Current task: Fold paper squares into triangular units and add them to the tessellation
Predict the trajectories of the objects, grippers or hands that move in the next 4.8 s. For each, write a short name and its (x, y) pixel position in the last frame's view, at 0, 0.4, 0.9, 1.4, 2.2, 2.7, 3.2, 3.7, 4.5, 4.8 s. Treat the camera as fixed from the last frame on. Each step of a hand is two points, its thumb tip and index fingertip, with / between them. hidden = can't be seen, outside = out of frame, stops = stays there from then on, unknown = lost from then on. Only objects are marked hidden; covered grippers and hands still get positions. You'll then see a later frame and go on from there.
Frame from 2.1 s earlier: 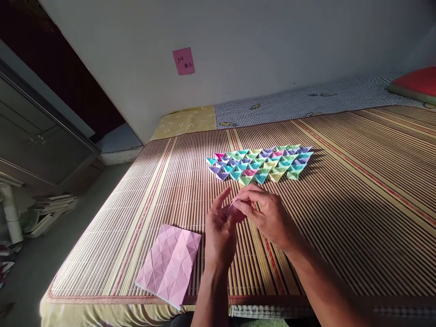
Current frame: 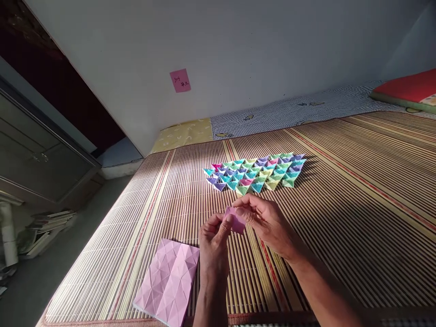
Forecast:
small pink folded paper: (236, 220) (235, 221) (228, 224) (226, 226) (237, 229) (241, 227) stops
left hand: (233, 215)/(235, 225) (230, 213)/(233, 218) (221, 212)/(221, 216) (221, 214)/(220, 216) (228, 216)/(236, 216) (236, 218)/(242, 215) (235, 216)/(243, 216) (229, 218)/(237, 217) (233, 220)/(237, 219) (233, 219)/(241, 218)
right hand: (234, 208)/(232, 213) (236, 210)/(238, 220) (230, 222)/(242, 233) (234, 227)/(224, 228) (234, 221)/(241, 229) (238, 218)/(244, 227) (238, 218)/(244, 228) (238, 219)/(241, 229) (237, 224)/(242, 231) (239, 222)/(248, 230)

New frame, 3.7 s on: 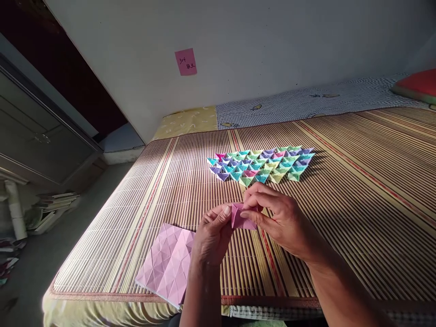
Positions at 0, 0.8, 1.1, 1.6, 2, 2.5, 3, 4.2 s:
small pink folded paper: (243, 216) (243, 219) (245, 217) (247, 223) (247, 224) (240, 217) (251, 208) (240, 199)
left hand: (233, 205)/(241, 205) (237, 207)/(241, 207) (238, 207)/(245, 206) (241, 210)/(248, 212) (245, 211)/(249, 213) (235, 204)/(238, 212) (241, 206)/(242, 214) (240, 203)/(241, 206)
right hand: (243, 207)/(245, 217) (241, 212)/(246, 219) (243, 210)/(252, 218) (245, 214)/(254, 221) (245, 213)/(255, 222) (243, 204)/(246, 215) (251, 187)/(248, 201) (242, 200)/(245, 209)

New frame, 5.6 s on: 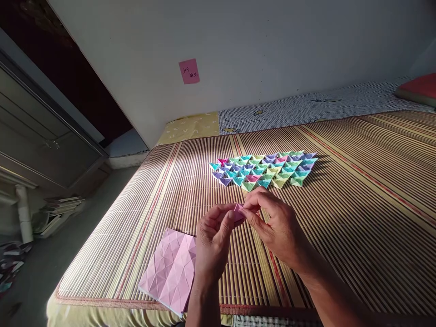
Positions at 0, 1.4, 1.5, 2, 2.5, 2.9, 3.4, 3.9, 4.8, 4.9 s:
left hand: (234, 209)/(239, 209) (234, 213)/(234, 215) (235, 211)/(237, 215) (237, 214)/(238, 220) (241, 215)/(241, 221) (241, 216)/(242, 222) (232, 210)/(235, 218) (235, 209)/(236, 216) stops
right hand: (243, 207)/(246, 214) (242, 214)/(243, 222) (242, 213)/(243, 222) (242, 215)/(244, 225) (243, 214)/(248, 222) (241, 214)/(239, 220) (238, 216)/(240, 221) (243, 205)/(246, 215) (237, 209)/(248, 224) (239, 209)/(251, 224)

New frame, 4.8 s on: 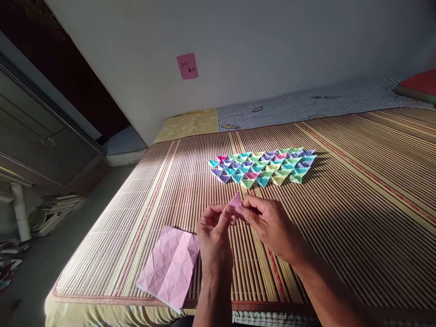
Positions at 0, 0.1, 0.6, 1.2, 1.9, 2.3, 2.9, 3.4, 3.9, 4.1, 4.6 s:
small pink folded paper: (236, 203) (237, 203) (233, 203) (241, 207) (239, 211) (241, 210) (245, 207) (250, 218) (254, 247) (261, 323) hidden
left hand: (233, 205)/(232, 211) (234, 205)/(234, 212) (230, 204)/(226, 211) (238, 206)/(235, 213) (240, 206)/(240, 201) (245, 208)/(238, 197) (255, 210)/(249, 218) (257, 221)/(254, 225) (261, 242)/(259, 248) (264, 308)/(262, 313) unknown
right hand: (236, 206)/(247, 221) (238, 206)/(250, 221) (235, 211)/(250, 223) (244, 208)/(240, 208) (247, 205)/(226, 204) (241, 203)/(234, 203) (248, 194)/(239, 201) (251, 208)/(245, 213) (246, 228)/(252, 241) (250, 295)/(255, 301) unknown

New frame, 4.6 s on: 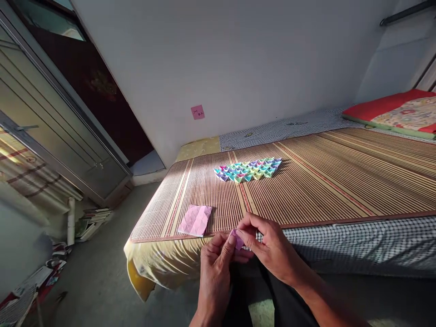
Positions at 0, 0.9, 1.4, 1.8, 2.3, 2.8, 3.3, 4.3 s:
small pink folded paper: (237, 240) (227, 249) (228, 253) (225, 256) (228, 254) (229, 252) (226, 252) (235, 258)
left hand: (237, 234)/(244, 242) (226, 240)/(231, 250) (225, 241)/(225, 250) (222, 242)/(220, 247) (226, 242)/(228, 250) (229, 253)/(230, 248) (225, 248)/(224, 249) (233, 251)/(230, 260)
right hand: (238, 229)/(241, 238) (232, 242)/(228, 245) (230, 241)/(227, 245) (233, 257)/(226, 255) (230, 246)/(232, 254) (232, 244)/(231, 251) (231, 245)/(227, 245) (233, 243)/(241, 257)

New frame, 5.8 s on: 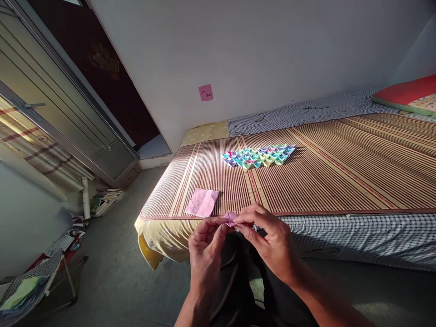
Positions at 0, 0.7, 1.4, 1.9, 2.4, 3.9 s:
small pink folded paper: (230, 220) (230, 221) (228, 222) (230, 223) (234, 228) (240, 166)
left hand: (227, 224)/(226, 221) (228, 224)/(226, 225) (229, 224)/(228, 227) (231, 223)/(232, 231) (237, 223)/(236, 236) (238, 162)/(238, 169)
right hand: (238, 223)/(233, 223) (234, 223)/(237, 229) (234, 223)/(232, 227) (233, 222)/(238, 239) (240, 226)/(251, 246) (242, 166)/(243, 173)

